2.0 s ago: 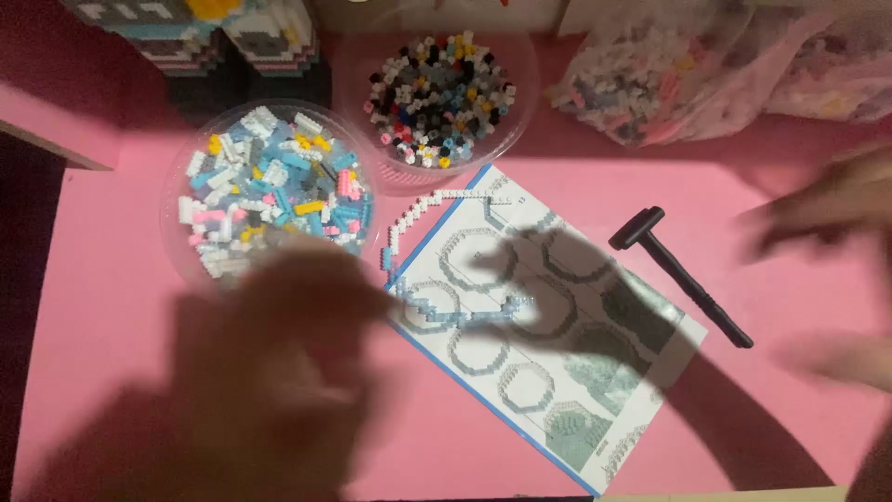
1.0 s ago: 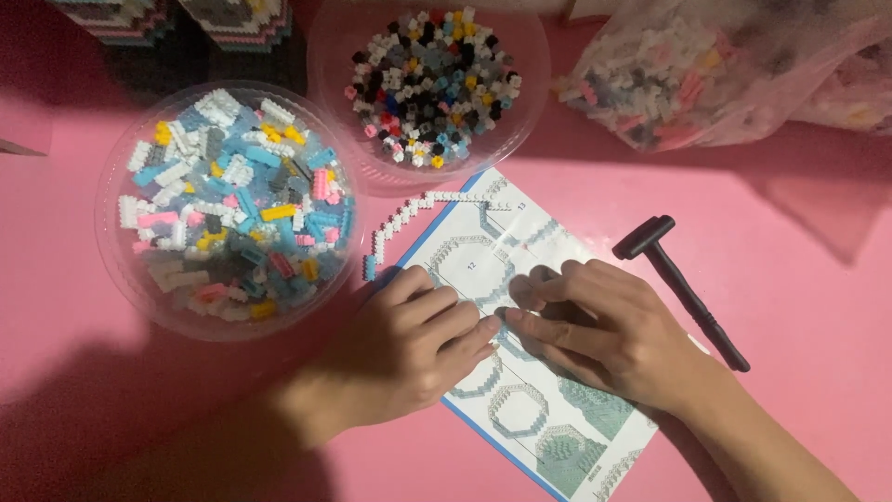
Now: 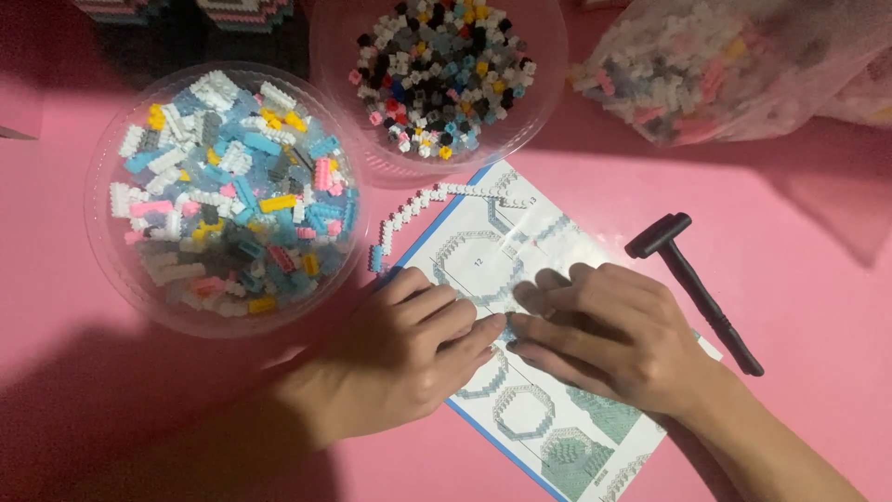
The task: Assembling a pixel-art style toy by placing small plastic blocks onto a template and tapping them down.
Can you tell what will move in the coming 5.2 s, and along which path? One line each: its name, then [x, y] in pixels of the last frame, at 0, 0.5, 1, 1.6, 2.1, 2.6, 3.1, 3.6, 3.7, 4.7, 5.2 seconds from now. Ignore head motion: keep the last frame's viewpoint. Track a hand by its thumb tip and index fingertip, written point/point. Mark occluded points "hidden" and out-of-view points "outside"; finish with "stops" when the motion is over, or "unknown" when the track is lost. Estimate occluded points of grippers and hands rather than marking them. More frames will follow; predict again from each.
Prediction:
curved white and blue block assembly: [397, 218] [400, 222] [396, 219] [393, 219] [392, 220] [393, 218] [377, 219] [356, 228] [354, 227] [346, 231] [365, 217]
tiny translucent block: hidden hidden hidden hidden hidden hidden hidden hidden hidden [534, 120] [526, 308]
left hand: [488, 345]/[500, 322] [489, 353]/[490, 331] [490, 354]/[454, 347] [484, 359]/[470, 335] [486, 356]/[464, 340] [486, 359]/[465, 338] [467, 334]/[518, 322] [452, 340]/[505, 325] [456, 340]/[505, 325] [454, 339]/[498, 331] [472, 346]/[485, 322]
right hand: [516, 349]/[517, 316] [535, 339]/[535, 303] [561, 365]/[530, 345] [531, 365]/[499, 336] [548, 346]/[522, 322] [564, 337]/[533, 315] [548, 344]/[534, 313] [496, 57]/[490, 59] [490, 52]/[481, 52] [523, 143]/[544, 119] [568, 320]/[533, 299]

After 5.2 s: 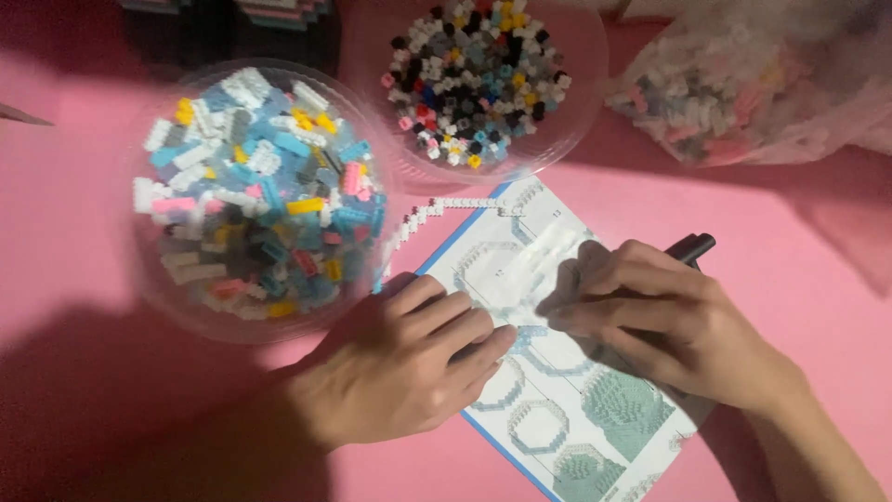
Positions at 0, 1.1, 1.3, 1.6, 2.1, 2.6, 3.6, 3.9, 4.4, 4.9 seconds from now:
curved white and blue block assembly: [407, 226] [415, 225] [416, 226] [416, 226] [416, 227] [416, 227] [443, 208] [448, 205] [454, 200] [487, 186]
tiny translucent block: [549, 321] [528, 309] [538, 318] [537, 327] [532, 329] [533, 329] hidden hidden hidden hidden
left hand: [495, 357]/[509, 333] [498, 357]/[510, 340] [499, 363]/[512, 338] [499, 360]/[512, 339] [503, 360]/[514, 338] [503, 360]/[515, 340] [471, 334]/[510, 329] [476, 339]/[511, 328] [477, 338]/[509, 333] [472, 290]/[488, 299]
right hand: [592, 335]/[557, 312] [580, 328]/[535, 305] [577, 333]/[540, 314] [592, 332]/[534, 325] [575, 330]/[532, 324] [576, 330]/[530, 325] [547, 344]/[557, 337] [563, 350]/[566, 333] [576, 345]/[545, 328] [548, 358]/[537, 322]

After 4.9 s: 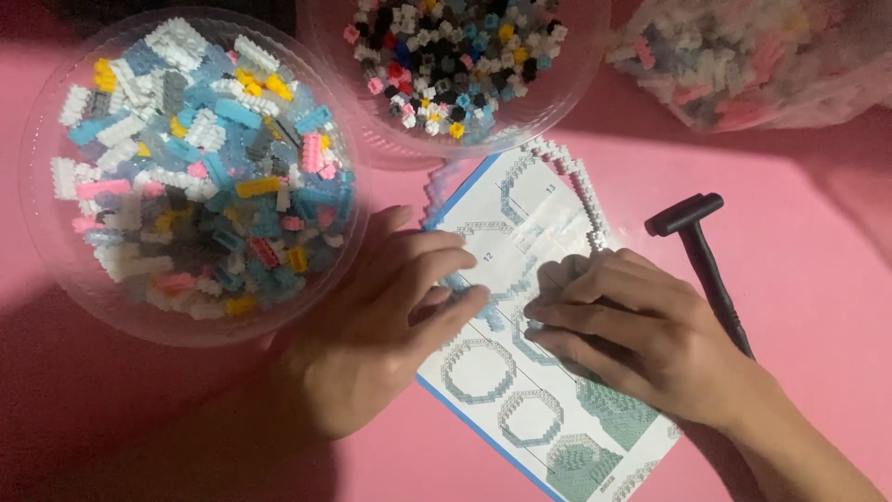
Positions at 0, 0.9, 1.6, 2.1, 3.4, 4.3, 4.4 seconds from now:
curved white and blue block assembly: [471, 156] [461, 155] [462, 156] [460, 156] [461, 157] [380, 221] [379, 219]
left hand: [456, 275]/[473, 285] [462, 336]/[491, 310] [462, 329]/[496, 306] [465, 332]/[495, 309] [461, 341]/[481, 313] [494, 357]/[443, 370] [491, 346]/[443, 357]
right hand: [541, 347]/[529, 308] [529, 333]/[504, 308] [512, 333]/[499, 308] [522, 334]/[500, 310] [482, 364]/[511, 325] [547, 323]/[553, 296] [545, 315]/[557, 293]

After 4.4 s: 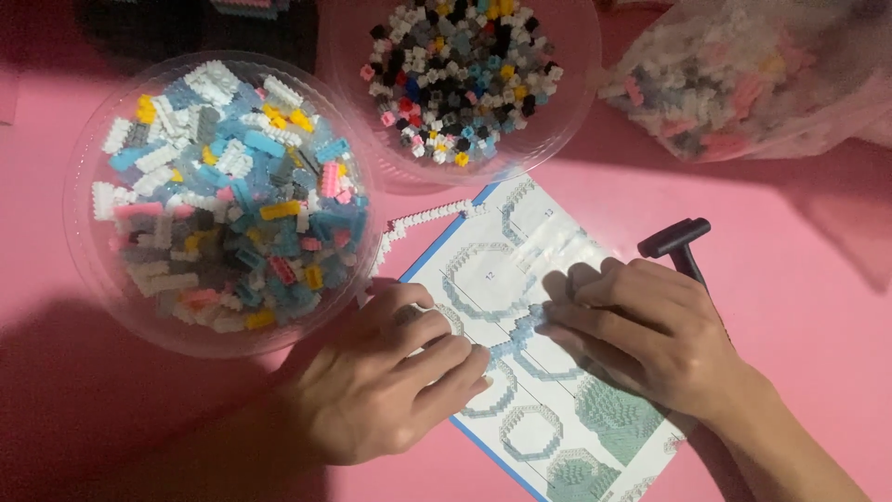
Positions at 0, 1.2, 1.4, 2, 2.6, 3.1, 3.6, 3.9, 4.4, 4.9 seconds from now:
curved white and blue block assembly: [387, 240] [399, 225] stops
left hand: [492, 359]/[447, 369] [484, 334]/[451, 346] [487, 336]/[451, 345] [487, 337]/[449, 350] [486, 333]/[456, 346] [488, 340]/[458, 348] [487, 338]/[463, 346] [485, 340]/[461, 348] [487, 341]/[460, 348] [479, 342]/[461, 349]
right hand: [543, 331]/[554, 310] [511, 381]/[485, 342] [535, 377]/[506, 343] [546, 366]/[523, 332] [538, 365]/[535, 331] [538, 359]/[528, 323] [549, 349]/[557, 336] [580, 340]/[571, 345] [562, 335]/[557, 331] [562, 373]/[527, 349]

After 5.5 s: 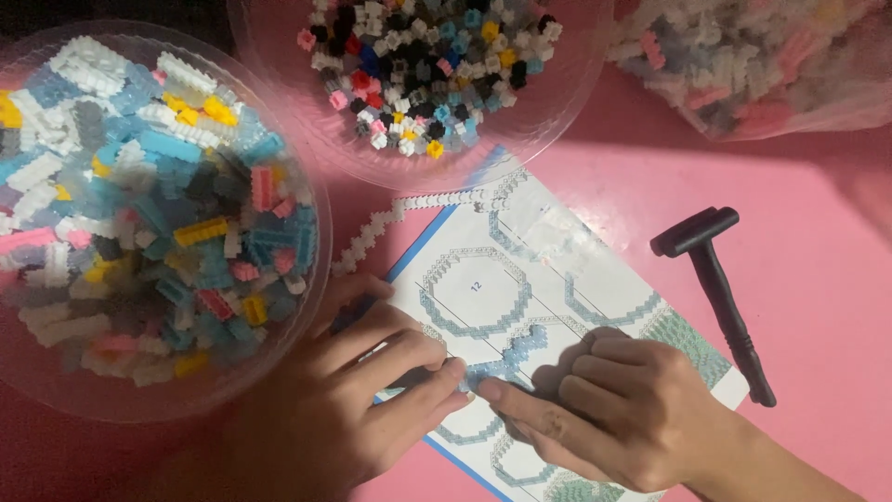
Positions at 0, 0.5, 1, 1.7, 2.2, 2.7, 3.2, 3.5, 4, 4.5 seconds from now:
right hand: [515, 412]/[489, 378] [522, 399]/[507, 370] [531, 389]/[512, 350] [525, 386]/[539, 353] [533, 384]/[528, 345] [553, 373]/[556, 356] [580, 372]/[557, 345] [572, 368]/[542, 332] [552, 357]/[544, 340] [576, 377]/[555, 349]

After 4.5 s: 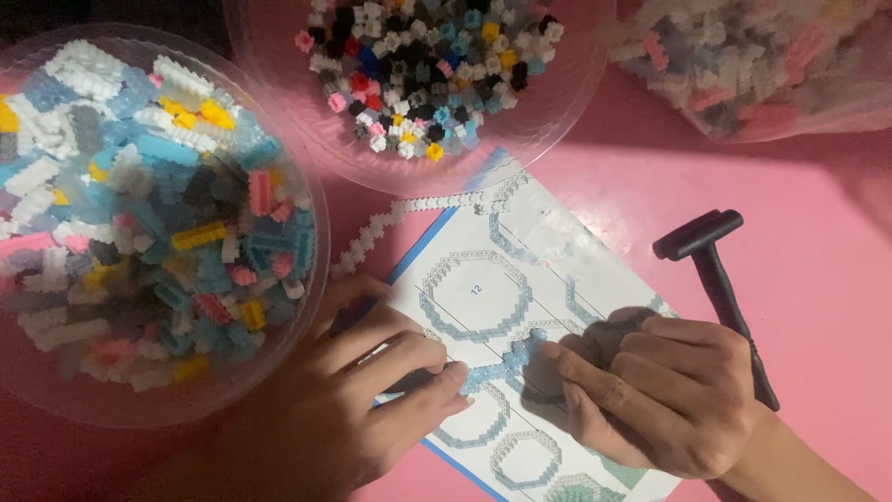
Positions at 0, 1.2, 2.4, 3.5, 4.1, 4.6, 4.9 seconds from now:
curved white and blue block assembly: [367, 236] [347, 247] hidden hidden hidden [384, 220] [358, 235]
translucent light blue brick: hidden hidden hidden hidden outside [408, 183] [637, 338]
left hand: [474, 381]/[445, 382] [437, 387]/[411, 408] [442, 391]/[412, 407] [451, 380]/[428, 399] [445, 371]/[424, 401] [439, 392]/[416, 408] [461, 394]/[417, 398]
right hand: [575, 381]/[555, 352] [485, 329]/[479, 305] [126, 219]/[127, 143] [57, 268]/[9, 195] [17, 239]/outside [422, 170]/[438, 176] [644, 351]/[653, 366]

